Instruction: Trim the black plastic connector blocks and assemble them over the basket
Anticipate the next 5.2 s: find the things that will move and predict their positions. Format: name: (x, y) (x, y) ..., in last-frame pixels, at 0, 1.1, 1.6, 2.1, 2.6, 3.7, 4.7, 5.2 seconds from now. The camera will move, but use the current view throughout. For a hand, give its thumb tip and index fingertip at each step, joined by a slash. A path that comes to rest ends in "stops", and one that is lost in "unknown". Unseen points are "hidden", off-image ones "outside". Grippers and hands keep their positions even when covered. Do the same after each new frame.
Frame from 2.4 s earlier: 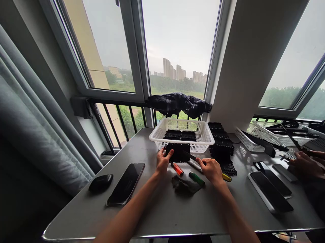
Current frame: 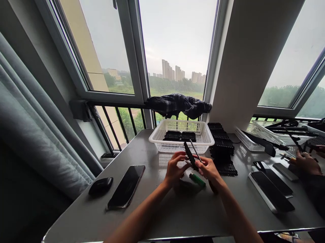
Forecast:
black plastic connector block: (190, 156) (180, 161) (177, 158) (176, 157) (179, 160) (182, 164) (185, 165) (191, 157)
metal file with yellow and black handle: (203, 164) (206, 167) (205, 166) (205, 166) (203, 166) (202, 162) (201, 165) (210, 164)
left hand: (191, 165)/(189, 159) (179, 160)/(169, 152) (177, 158)/(166, 152) (176, 157)/(165, 152) (178, 159)/(168, 153) (183, 162)/(173, 157) (182, 165)/(175, 165) (188, 162)/(182, 147)
right hand: (195, 162)/(191, 157) (195, 162)/(199, 169) (196, 160)/(200, 168) (197, 160)/(201, 168) (196, 160)/(201, 168) (191, 164)/(195, 161) (193, 161)/(192, 158) (199, 157)/(201, 156)

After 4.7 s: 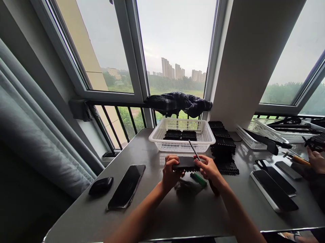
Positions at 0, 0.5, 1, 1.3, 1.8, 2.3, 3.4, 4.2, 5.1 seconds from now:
black plastic connector block: (185, 164) (191, 156) (183, 153) (181, 153) (187, 158) (184, 155) (173, 147) (171, 152) (185, 163)
metal file with yellow and black handle: (202, 164) (211, 163) (213, 157) (208, 160) (209, 163) (209, 162) (204, 160) (203, 172) (205, 168)
left hand: (182, 164)/(176, 164) (189, 161)/(182, 146) (180, 156)/(175, 150) (178, 156)/(174, 151) (181, 159)/(180, 156) (179, 157)/(177, 154) (169, 152)/(166, 149) (163, 156)/(167, 157) (175, 155)/(177, 150)
right hand: (194, 160)/(193, 157) (200, 156)/(202, 155) (216, 151)/(209, 162) (208, 151)/(209, 166) (199, 158)/(205, 165) (200, 157)/(206, 164) (199, 157)/(203, 165) (196, 169)/(196, 168) (192, 162)/(190, 157)

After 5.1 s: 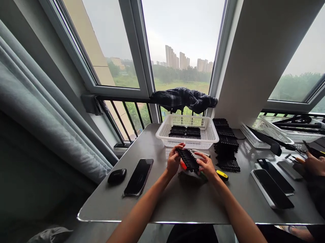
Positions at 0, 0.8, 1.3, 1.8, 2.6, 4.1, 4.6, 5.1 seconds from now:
black plastic connector block: (188, 160) (177, 160) (152, 189) (154, 165) (193, 121) (188, 120) (193, 120) (195, 121)
small dark grey cloth: (191, 180) (186, 182) (202, 189) (218, 173) (215, 118) (198, 124) (203, 120) (205, 117)
left hand: (180, 152)/(182, 148) (172, 148)/(179, 144) (148, 177)/(154, 168) (152, 156)/(156, 151) (184, 109)/(192, 106) (181, 108)/(188, 106) (186, 108)/(193, 107) (188, 109)/(196, 108)
right hand: (196, 160)/(193, 154) (187, 189)/(180, 179) (203, 192)/(200, 186) (217, 164)/(212, 162) (219, 117)/(216, 119) (204, 130)/(194, 121) (207, 127)/(200, 116) (207, 125)/(204, 111)

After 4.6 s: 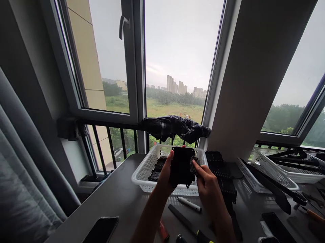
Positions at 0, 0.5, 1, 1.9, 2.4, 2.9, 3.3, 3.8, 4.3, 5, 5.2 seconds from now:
black plastic connector block: (182, 166) (185, 167) (187, 169) (185, 166) (183, 167) (189, 172) (188, 171) (185, 168) stops
small dark grey cloth: (195, 166) (197, 161) (195, 160) (188, 181) (185, 183) (193, 165) (192, 166) (187, 170) stops
left hand: (174, 151)/(184, 147) (178, 151)/(187, 149) (182, 153)/(188, 149) (182, 153)/(182, 145) (179, 153)/(181, 145) (187, 155)/(193, 151) (186, 154)/(193, 150) (182, 152)/(189, 148) stops
right hand: (199, 177)/(191, 161) (201, 173)/(197, 155) (201, 174)/(194, 157) (192, 182)/(184, 188) (189, 184)/(178, 185) (197, 175)/(193, 158) (195, 177)/(190, 161) (190, 182)/(184, 165) stops

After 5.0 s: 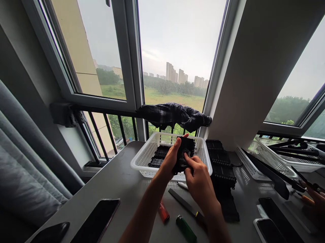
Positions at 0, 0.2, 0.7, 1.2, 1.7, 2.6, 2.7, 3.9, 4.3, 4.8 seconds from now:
black plastic connector block: (184, 155) (184, 154) (183, 153) (181, 152) (187, 156) (185, 157) (186, 158) (182, 153) (185, 157) (190, 160)
small dark grey cloth: (185, 157) (185, 157) (186, 160) (182, 164) (187, 156) (199, 150) (193, 150) (186, 165) (196, 150) (196, 157)
left hand: (180, 138)/(188, 135) (179, 138)/(188, 135) (179, 138)/(185, 134) (174, 136)/(181, 132) (182, 138)/(191, 136) (180, 137)/(189, 135) (183, 138)/(191, 136) (173, 135)/(183, 131) (181, 138)/(190, 135) (186, 141)/(194, 137)
right hand: (189, 168)/(183, 153) (189, 168)/(182, 153) (194, 165)/(184, 157) (190, 169)/(178, 164) (193, 164)/(186, 150) (201, 158)/(200, 142) (198, 160)/(197, 143) (191, 170)/(184, 162) (201, 162)/(197, 146) (199, 165)/(195, 150)

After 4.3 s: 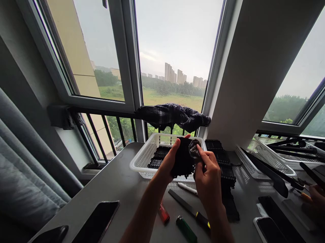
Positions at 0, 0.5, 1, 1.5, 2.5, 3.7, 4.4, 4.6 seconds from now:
black plastic connector block: (184, 157) (189, 160) (182, 155) (189, 161) (189, 156) (179, 151) (187, 155) (182, 153)
small dark grey cloth: (195, 151) (195, 157) (186, 168) (192, 156) (185, 165) (181, 172) (182, 164) (187, 167)
left hand: (180, 138)/(189, 136) (185, 141)/(193, 137) (174, 137)/(182, 132) (187, 142)/(197, 140) (180, 140)/(188, 135) (166, 136)/(179, 130) (179, 139)/(191, 141) (174, 136)/(187, 136)
right hand: (200, 162)/(196, 146) (198, 165)/(194, 150) (193, 171)/(185, 170) (197, 165)/(190, 149) (189, 168)/(184, 152) (186, 172)/(175, 168) (189, 173)/(177, 162) (195, 170)/(182, 170)

